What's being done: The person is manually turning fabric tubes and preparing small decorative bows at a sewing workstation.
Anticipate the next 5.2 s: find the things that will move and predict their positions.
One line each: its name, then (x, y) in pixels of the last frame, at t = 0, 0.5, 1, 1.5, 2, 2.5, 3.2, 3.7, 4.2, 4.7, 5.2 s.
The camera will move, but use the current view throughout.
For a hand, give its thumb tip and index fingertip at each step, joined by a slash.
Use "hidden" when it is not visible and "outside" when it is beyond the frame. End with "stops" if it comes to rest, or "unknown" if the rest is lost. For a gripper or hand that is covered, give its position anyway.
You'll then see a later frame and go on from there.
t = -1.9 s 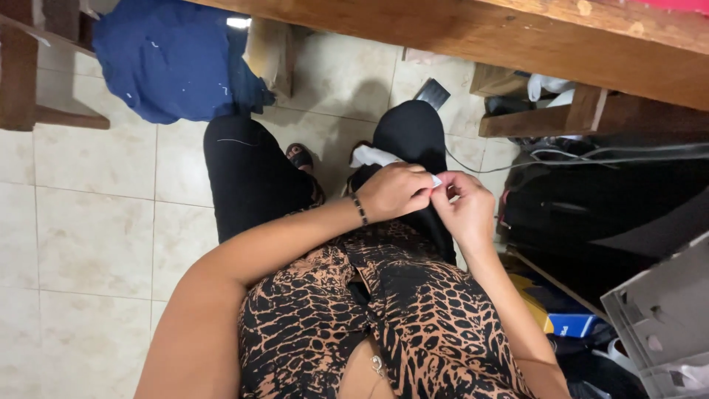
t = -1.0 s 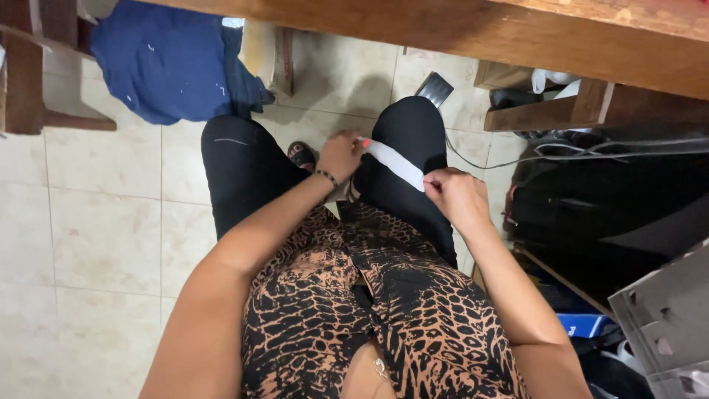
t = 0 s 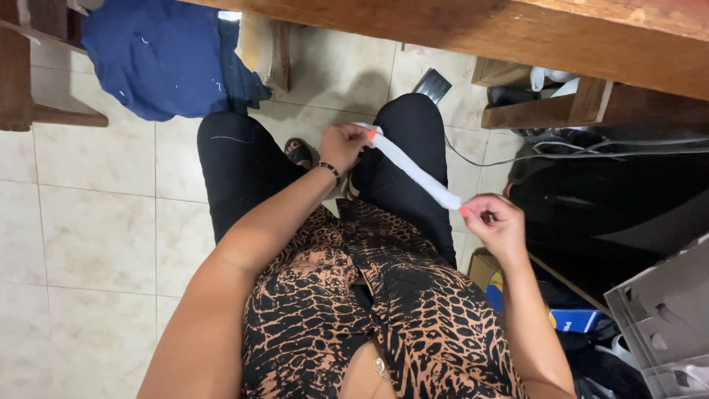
white fabric tube: (409, 166) (404, 161) (401, 157) (382, 148) (371, 143) (387, 166) (369, 148) (362, 158) (421, 190) (394, 177) (400, 174)
left hand: (363, 136)/(367, 132) (357, 132)/(362, 129) (353, 131)/(356, 128) (390, 161)/(387, 154) (389, 171)/(387, 166) (385, 171)/(374, 174) (394, 175)/(386, 176) (430, 192)/(424, 187) (416, 191)/(414, 190) (358, 151)/(358, 150) (360, 147)/(360, 146)
right hand: (461, 210)/(464, 207) (455, 187)/(451, 188) (435, 183)/(436, 171) (397, 167)/(402, 163) (394, 172)/(392, 172) (399, 168)/(400, 172) (403, 171)/(404, 176) (436, 189)/(433, 185) (441, 205)/(439, 200) (441, 207)/(444, 198) (448, 207)/(450, 203)

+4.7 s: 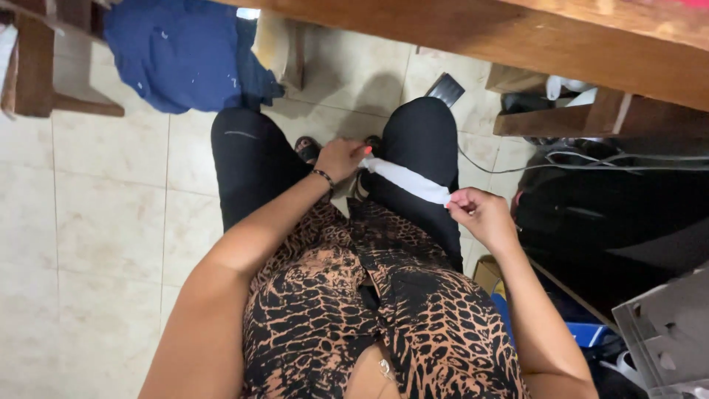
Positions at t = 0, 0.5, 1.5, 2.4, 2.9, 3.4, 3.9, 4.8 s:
white fabric tube: (403, 178) (409, 175) (416, 154) (424, 174) (419, 187) (438, 169) (427, 170) (414, 161)
left hand: (368, 150)/(368, 149) (370, 146)/(370, 145) (360, 127)/(361, 130) (414, 181)/(418, 167) (427, 178)/(431, 164) (420, 173)/(422, 166) (417, 173)/(419, 163) (422, 188)/(429, 183)
right hand: (449, 210)/(452, 202) (456, 211)/(459, 207) (479, 179)/(481, 171) (436, 180)/(439, 171) (436, 177)/(437, 175) (428, 181)/(427, 181) (422, 189)/(434, 169) (433, 176)/(441, 178)

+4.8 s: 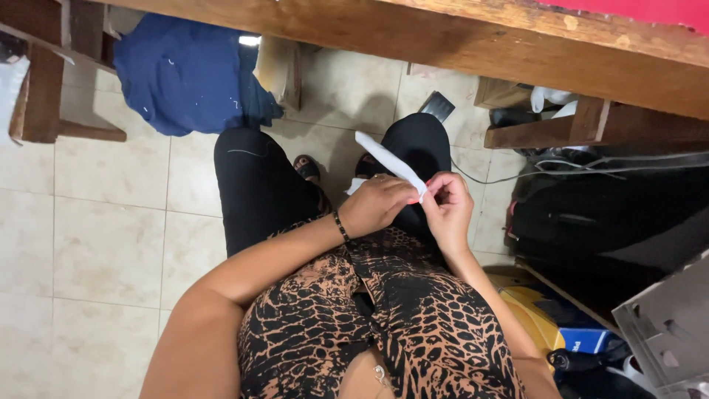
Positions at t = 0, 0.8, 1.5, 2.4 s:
white fabric tube: (403, 172) (421, 164) (407, 180) (424, 208)
left hand: (413, 198)/(419, 192) (405, 182)/(407, 176) (396, 189)/(392, 169) (414, 209)/(400, 221)
right hand: (422, 185)/(431, 187) (412, 188)/(415, 186) (415, 186)/(424, 165) (409, 209)/(409, 197)

